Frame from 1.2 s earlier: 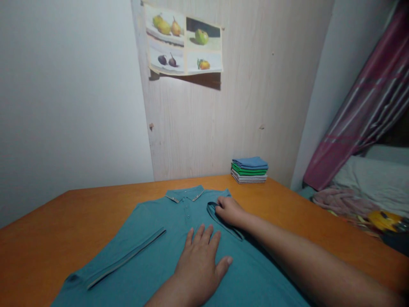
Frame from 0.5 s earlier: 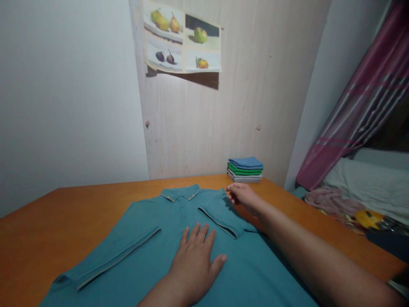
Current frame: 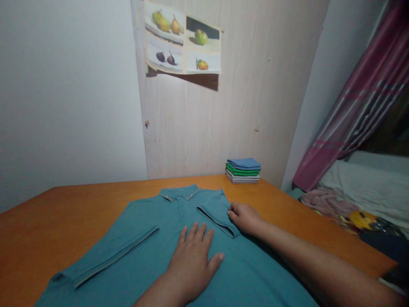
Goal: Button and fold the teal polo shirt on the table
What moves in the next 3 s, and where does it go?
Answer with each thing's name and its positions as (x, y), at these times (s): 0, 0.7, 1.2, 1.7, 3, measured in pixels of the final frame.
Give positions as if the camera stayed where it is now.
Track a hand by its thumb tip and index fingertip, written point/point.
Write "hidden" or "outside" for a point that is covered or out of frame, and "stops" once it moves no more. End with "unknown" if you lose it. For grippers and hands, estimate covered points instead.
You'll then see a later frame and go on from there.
teal polo shirt: (174, 252) (173, 251) (170, 253) (171, 256) (178, 297)
left hand: (223, 255)/(215, 232) (222, 254)/(215, 232) (224, 254)/(216, 232) (223, 254)/(215, 232) (212, 248)/(205, 245)
right hand: (229, 213)/(231, 213) (216, 199)/(215, 194) (211, 200)/(215, 194) (204, 213)/(207, 203) (212, 269)/(216, 241)

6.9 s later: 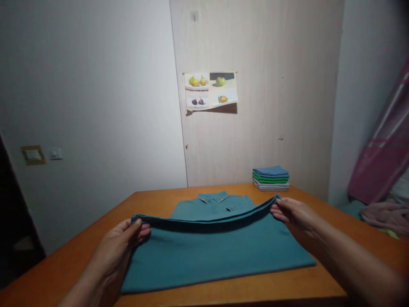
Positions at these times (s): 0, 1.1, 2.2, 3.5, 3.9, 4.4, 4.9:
teal polo shirt: (212, 243) (212, 224) (213, 223) (215, 225) (217, 224) stops
left hand: (144, 224)/(143, 223) (173, 199)/(172, 200) (186, 195)/(186, 197) unknown
right hand: (275, 203)/(275, 203) (247, 191)/(247, 190) (234, 188)/(235, 192) (226, 197)/(232, 192) (233, 195)/(239, 193) (234, 196)/(242, 192) unknown

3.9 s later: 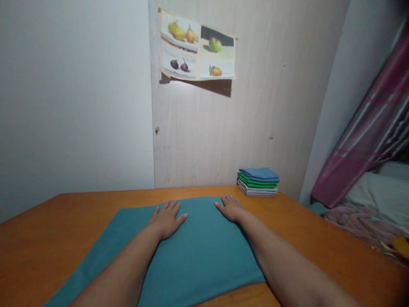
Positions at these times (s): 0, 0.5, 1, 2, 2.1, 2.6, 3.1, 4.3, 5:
teal polo shirt: (192, 245) (192, 242) (192, 241) (190, 240) (181, 244) (189, 240) (190, 237) (183, 247) (185, 242)
left hand: (187, 214)/(180, 204) (186, 215)/(179, 204) (185, 215)/(178, 203) (186, 215)/(179, 203) (186, 215)/(179, 203) (186, 214)/(179, 202) (186, 214)/(179, 203) (185, 213)/(178, 202) (142, 240)/(133, 228)

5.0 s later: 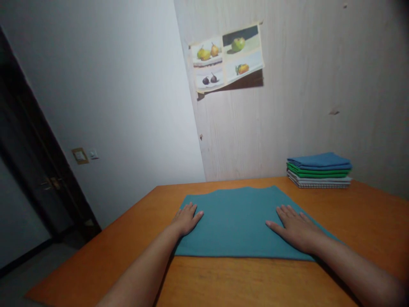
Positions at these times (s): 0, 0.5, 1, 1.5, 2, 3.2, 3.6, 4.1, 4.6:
right hand: (268, 223)/(278, 210) (269, 223)/(279, 209) (270, 224)/(279, 210) (271, 224)/(279, 210) (270, 223)/(279, 210) (292, 208)/(295, 215) (283, 219)/(289, 225) (272, 229)/(274, 227) (253, 253)/(254, 248)

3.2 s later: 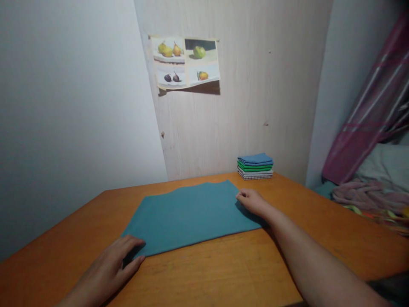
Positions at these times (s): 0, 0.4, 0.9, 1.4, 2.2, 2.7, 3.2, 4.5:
left hand: (143, 258)/(145, 247) (145, 253)/(146, 253) (144, 251)/(143, 254) (143, 246)/(142, 252) (143, 244)/(142, 251) (145, 251)/(144, 246) (161, 246)/(161, 234) (122, 249)/(130, 240)
right hand: (237, 197)/(240, 202) (231, 207)/(235, 211) (222, 216)/(224, 214) (206, 239)/(207, 235) (199, 235)/(198, 233) (198, 230)/(201, 230) (200, 229)/(201, 228) (256, 215)/(249, 212)

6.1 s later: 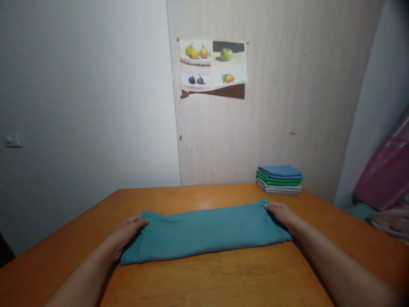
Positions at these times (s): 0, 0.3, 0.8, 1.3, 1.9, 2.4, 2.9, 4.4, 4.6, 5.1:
teal polo shirt: (208, 231) (203, 232) (210, 229) (208, 236) (211, 262) (209, 272) (209, 272) (210, 216) (211, 176) (215, 244)
left hand: (151, 221)/(150, 224) (145, 210)/(151, 222) (150, 224)/(151, 219) (130, 254)/(133, 245) outside (104, 290)/(104, 290) (147, 246)/(149, 226) (173, 191)/(173, 189) (165, 174)/(165, 174) (146, 276)/(161, 269)

